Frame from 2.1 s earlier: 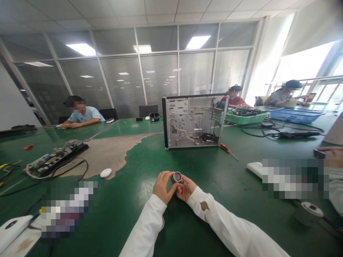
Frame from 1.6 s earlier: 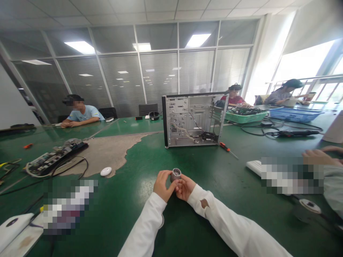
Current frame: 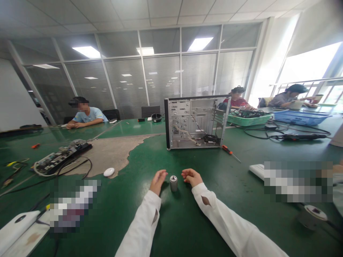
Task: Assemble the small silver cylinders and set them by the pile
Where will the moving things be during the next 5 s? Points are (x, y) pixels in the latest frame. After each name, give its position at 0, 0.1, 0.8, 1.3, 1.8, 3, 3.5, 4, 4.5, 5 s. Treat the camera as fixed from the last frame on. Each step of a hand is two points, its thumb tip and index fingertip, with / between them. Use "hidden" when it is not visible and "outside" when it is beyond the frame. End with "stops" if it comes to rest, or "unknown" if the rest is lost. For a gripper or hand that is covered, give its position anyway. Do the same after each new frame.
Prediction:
small silver cylinder: (174, 183) (174, 183) (174, 183) (173, 182) (173, 182) (173, 182) (177, 183) (297, 232) (322, 218) (296, 207)
left hand: (164, 175)/(165, 172) (151, 170)/(156, 169) (153, 174)/(154, 170) (177, 187)/(175, 181) (177, 187)/(174, 180) (177, 188)/(174, 181) (173, 192)/(176, 186) (172, 187)/(176, 184) stops
right hand: (186, 178)/(184, 172) (185, 178)/(185, 171) (181, 176)/(181, 171) (174, 179)/(173, 178) (182, 179)/(182, 178) (194, 175)/(191, 173) (176, 190)/(174, 179) (283, 235)/(287, 214) (308, 218)/(321, 204) (258, 206)/(257, 189)

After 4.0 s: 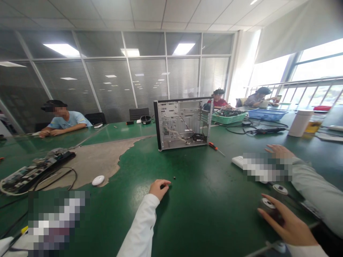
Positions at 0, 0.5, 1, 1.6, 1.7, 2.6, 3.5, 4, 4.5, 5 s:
small silver cylinder: (270, 208) (285, 194) (266, 187) stops
small silver cylinder: (278, 193) (278, 193) (278, 193) (278, 193) (278, 193) (278, 193) (278, 193) (259, 185) (244, 178) (177, 182)
right hand: (260, 213)/(262, 195) (276, 196)/(284, 183) (240, 192)/(239, 178) (179, 181)/(173, 181) (187, 192)/(182, 194) (269, 179)/(271, 178) (268, 184)/(268, 179) unknown

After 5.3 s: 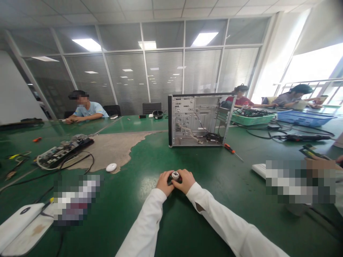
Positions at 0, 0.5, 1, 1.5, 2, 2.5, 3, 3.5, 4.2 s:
left hand: (172, 185)/(175, 173) (176, 186)/(174, 176) (177, 185)/(175, 176) (177, 185)/(175, 177) (176, 185)/(175, 177) (176, 186)/(176, 180) (176, 186)/(176, 176) (176, 186)/(176, 175) (178, 181)/(176, 171)
right hand: (174, 182)/(177, 177) (186, 182)/(184, 177) unknown

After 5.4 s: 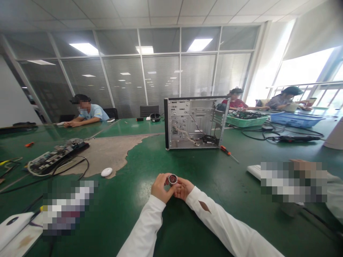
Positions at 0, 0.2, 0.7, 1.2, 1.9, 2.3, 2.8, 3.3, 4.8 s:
right hand: (175, 177)/(173, 183) (175, 177)/(174, 183) (178, 176)/(178, 177) (177, 181)/(178, 173) (179, 187)/(175, 174) (178, 188)/(173, 177) (179, 188)/(173, 179) (179, 188)/(173, 179) (177, 181)/(173, 175)

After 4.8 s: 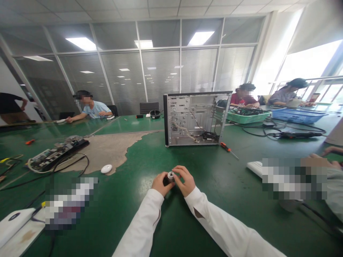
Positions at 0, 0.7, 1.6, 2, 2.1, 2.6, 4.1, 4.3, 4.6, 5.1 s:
small silver cylinder: (170, 178) (172, 178) (171, 178) (172, 178) (171, 177) (171, 178) (286, 219) (311, 220) (306, 212) (304, 210)
tiny dark insert: hidden (179, 169) (179, 178) (179, 178) (179, 178) (179, 178) (179, 178) (179, 178) (179, 178) hidden
left hand: (173, 184)/(171, 177) (173, 184)/(172, 177) (173, 184)/(171, 177) (173, 184)/(171, 177) (173, 184)/(171, 177) (174, 184)/(171, 177) (165, 183)/(171, 178) stops
right hand: (176, 177)/(172, 171) (180, 172)/(179, 171) (191, 173)/(187, 170) (190, 173)/(187, 170) (190, 173)/(187, 170) (190, 174)/(186, 170) (272, 222)/(278, 204) (299, 216)/(309, 204) (292, 209)/(318, 199) (182, 183)/(176, 175)

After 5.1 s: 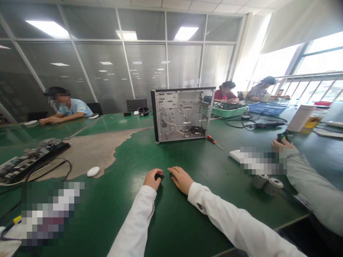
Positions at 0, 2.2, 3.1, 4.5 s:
small silver cylinder: (260, 181) (232, 175) (161, 172) (162, 172)
right hand: (174, 177)/(168, 170) (231, 175)/(226, 168) (163, 177)/(159, 166) (162, 176)/(161, 168)

